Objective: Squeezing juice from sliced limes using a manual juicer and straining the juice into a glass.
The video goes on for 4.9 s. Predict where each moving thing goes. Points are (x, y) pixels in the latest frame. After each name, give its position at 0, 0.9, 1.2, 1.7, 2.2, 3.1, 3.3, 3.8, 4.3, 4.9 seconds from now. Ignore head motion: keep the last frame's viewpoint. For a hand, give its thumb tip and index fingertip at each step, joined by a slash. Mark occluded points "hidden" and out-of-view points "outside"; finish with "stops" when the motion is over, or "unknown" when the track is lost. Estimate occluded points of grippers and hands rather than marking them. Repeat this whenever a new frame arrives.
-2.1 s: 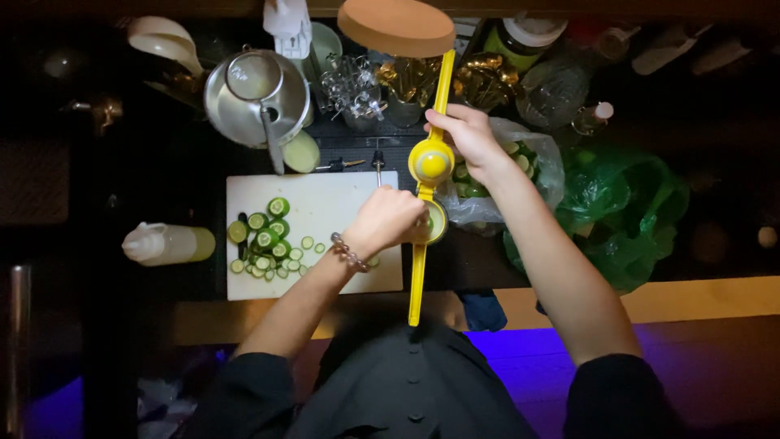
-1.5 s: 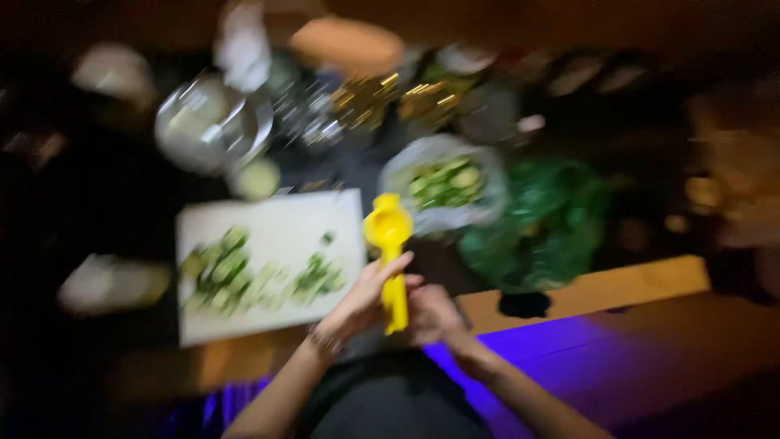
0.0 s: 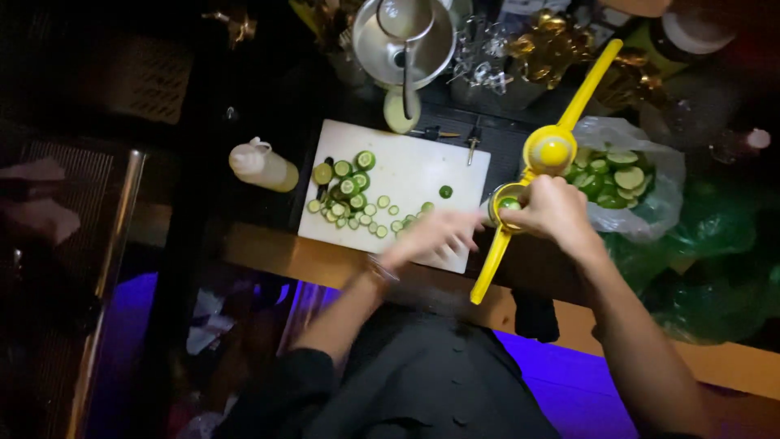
yellow hand citrus juicer: (522, 189) (517, 192) (513, 210) (508, 215) (509, 215) (512, 189) (505, 194) (505, 194) (511, 195) (511, 224)
green lime half: hidden (516, 220) (509, 206) hidden hidden (499, 212) (564, 189) hidden hidden hidden
green lime half: (361, 180) (361, 180) (361, 180) (361, 180) (361, 180) (361, 180) (361, 180) (358, 177) (508, 222) hidden
left hand: (471, 216)/(476, 224) (496, 216)/(493, 213) (454, 210)/(452, 232) (525, 240)/(518, 251) (519, 238)/(512, 255) (494, 233)/(500, 258) (403, 204)/(398, 193) (365, 195)/(356, 178) (501, 209)/(497, 208) (518, 238)/(525, 255)
right hand: (503, 216)/(529, 211) (564, 101)/(558, 97) (528, 223)/(535, 199) (485, 280)/(481, 281) (490, 263)/(488, 279) (496, 219)/(521, 211) (556, 200)/(574, 180) (565, 164)/(578, 161) (546, 115)/(538, 109) (536, 309)/(543, 268)

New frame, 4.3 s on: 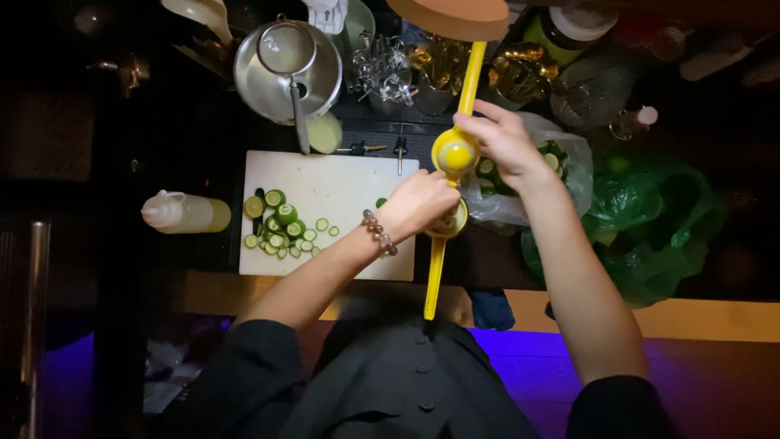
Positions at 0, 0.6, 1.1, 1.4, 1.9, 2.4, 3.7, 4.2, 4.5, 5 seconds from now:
yellow hand citrus juicer: (450, 193) (454, 221) (458, 215) (458, 217) (452, 188) (452, 196) (461, 214) (458, 213) (455, 218) (444, 187)
green lime half: (286, 215) (286, 215) (286, 215) (286, 215) (286, 215) (286, 212) hidden hidden hidden (429, 214)
left hand: (444, 208)/(440, 208) (461, 233)/(474, 248) (473, 235)/(472, 257) (473, 239)/(467, 261) (454, 240)/(457, 253) (299, 210)/(278, 201) (457, 222)/(471, 239) (470, 231)/(471, 248) (467, 229)/(465, 252) (442, 239)/(449, 246)
right hand: (465, 113)/(460, 108) (484, 301)/(486, 259) (449, 274)/(450, 278) (450, 274)/(455, 289) (457, 203)/(455, 188) (454, 228)/(471, 212) (489, 270)/(479, 256) (454, 256)/(452, 279) (450, 252)/(457, 276) (432, 212)/(441, 203)

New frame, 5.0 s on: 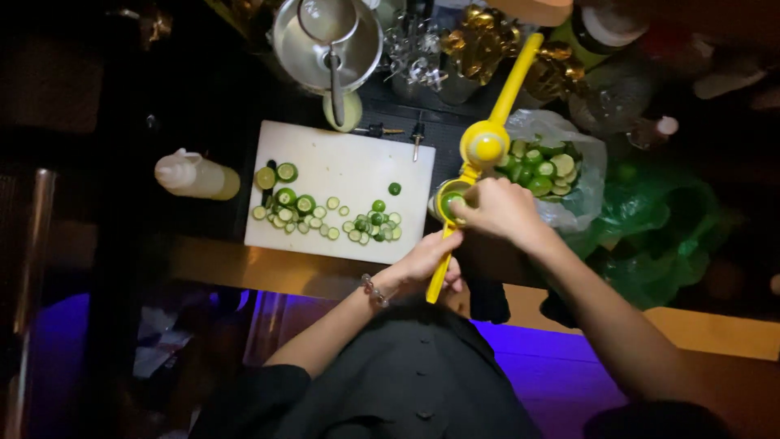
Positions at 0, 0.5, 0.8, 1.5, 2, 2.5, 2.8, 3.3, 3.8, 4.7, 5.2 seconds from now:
yellow hand citrus juicer: (467, 180) (471, 193) (471, 193) (488, 186) (472, 209) (478, 198) (481, 205) (488, 171) (469, 190) (483, 212) (480, 210)
left hand: (458, 232)/(463, 241) (303, 214)/(307, 198) (299, 213)/(311, 198) (466, 207)/(466, 205) (475, 234)/(469, 250) (476, 225)/(468, 239) (474, 214)/(480, 240) (464, 234)/(470, 249) (289, 179)/(278, 163) (426, 214)/(427, 238) (491, 234)/(490, 251)
right hand: (453, 204)/(461, 197) (537, 210)/(565, 200) (533, 126)/(536, 119) (538, 117)/(531, 121) (483, 270)/(459, 266) (458, 261)/(460, 264) (457, 260)/(469, 279) (475, 210)/(481, 212) (532, 209)/(564, 201) (497, 245)/(503, 218) (460, 264)/(452, 273)

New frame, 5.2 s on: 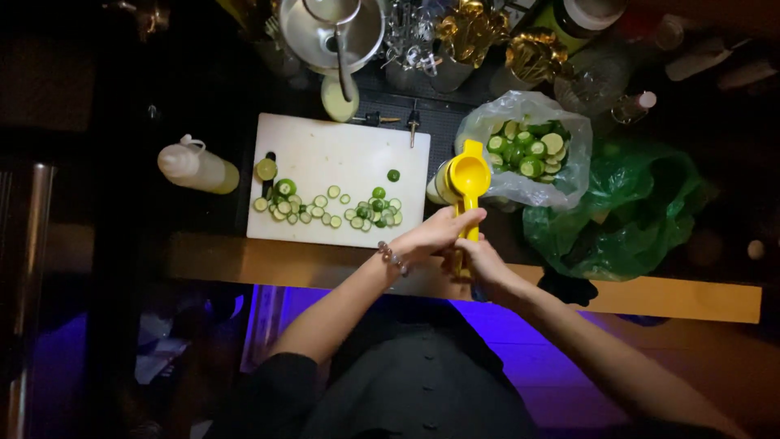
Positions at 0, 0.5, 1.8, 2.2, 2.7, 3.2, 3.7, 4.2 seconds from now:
yellow hand citrus juicer: (469, 188) (469, 187) (465, 175) (465, 175) (464, 190) (472, 201) (463, 194) (468, 169)
yellowish lime half: (266, 169) (266, 169) (449, 196) (468, 198) (462, 192) stops
left hand: (481, 211)/(481, 228) (477, 202)/(470, 234) (446, 214)/(443, 185) (459, 208)/(446, 209) (419, 199)/(427, 223) (487, 224)/(482, 226) (476, 216)/(469, 236) (463, 219)/(468, 224)
right hand: (452, 243)/(444, 252) (456, 241)/(463, 257) (469, 190)/(462, 186) (519, 103)/(526, 93) (497, 193)/(499, 178) (464, 255)/(458, 263) (457, 240)/(455, 260) (502, 137)/(478, 170)

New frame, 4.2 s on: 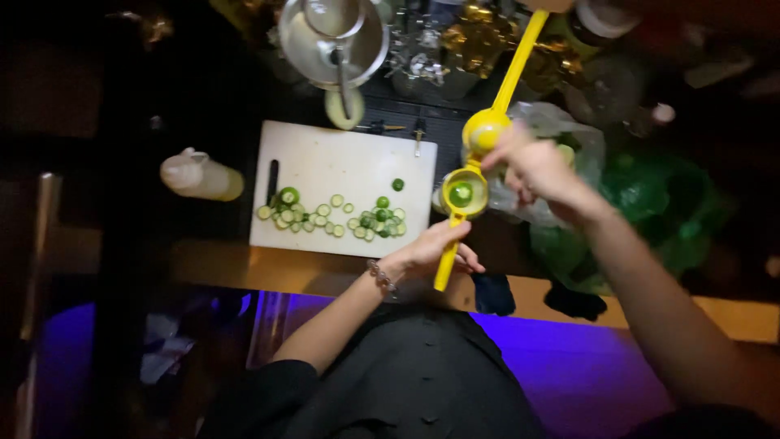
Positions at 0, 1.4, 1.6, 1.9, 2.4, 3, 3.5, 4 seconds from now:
yellow hand citrus juicer: (470, 173) (475, 190) (471, 207) (478, 200) (474, 201) (478, 172) (449, 175) (481, 179)
green lime half: (289, 196) (289, 196) hidden hidden hidden (469, 196) (507, 169) hidden
left hand: (466, 223)/(471, 229) (423, 191)/(414, 216) (447, 208)/(466, 237) (497, 232)/(486, 218) (486, 226)/(477, 243) (467, 223)/(464, 238) (440, 229)/(443, 245) (462, 240)/(471, 242)
right hand: (502, 141)/(479, 174) (521, 153)/(524, 147) (476, 267)/(480, 234) (466, 277)/(458, 277) (462, 255)/(464, 264) (474, 193)/(481, 182) (515, 182)/(524, 171) (537, 101)/(533, 102)

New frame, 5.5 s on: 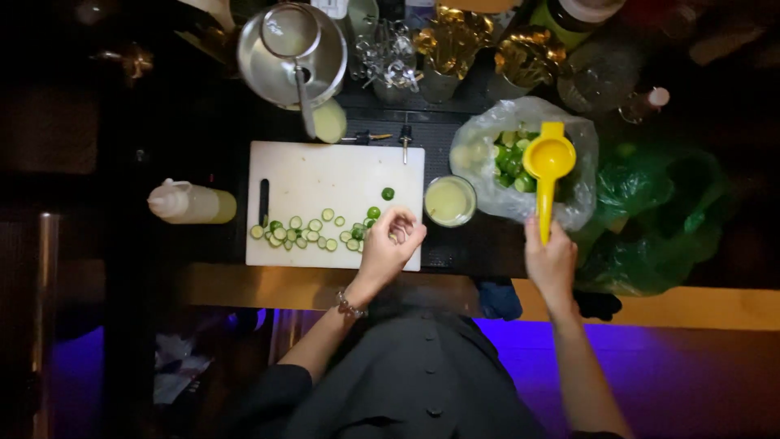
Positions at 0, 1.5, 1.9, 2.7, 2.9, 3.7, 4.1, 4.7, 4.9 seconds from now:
clear drinking glass of lime juice: (450, 201) (447, 198) (425, 215) (182, 172) (186, 144) (193, 142) (209, 138) (207, 138) (208, 126)
small metal mesh strainer: (291, 33) (291, 33) (291, 33) (276, 55) (274, 51) (289, 54) (266, 64) stops
left hand: (423, 230)/(413, 221) (451, 224)/(435, 176) (437, 243)/(413, 192) (270, 198)/(210, 157) (262, 171)/(193, 129) (253, 164)/(188, 123) (268, 165)/(188, 113) (263, 168)/(184, 114) (263, 156)/(184, 97)
right hand: (529, 222)/(534, 231) (518, 210)/(537, 217) (503, 219)/(515, 217) (310, 124)/(310, 155) (313, 128)/(312, 156) (329, 130)/(331, 164) (226, 190)/(200, 149) (261, 170)/(249, 152) (284, 106)/(266, 97)

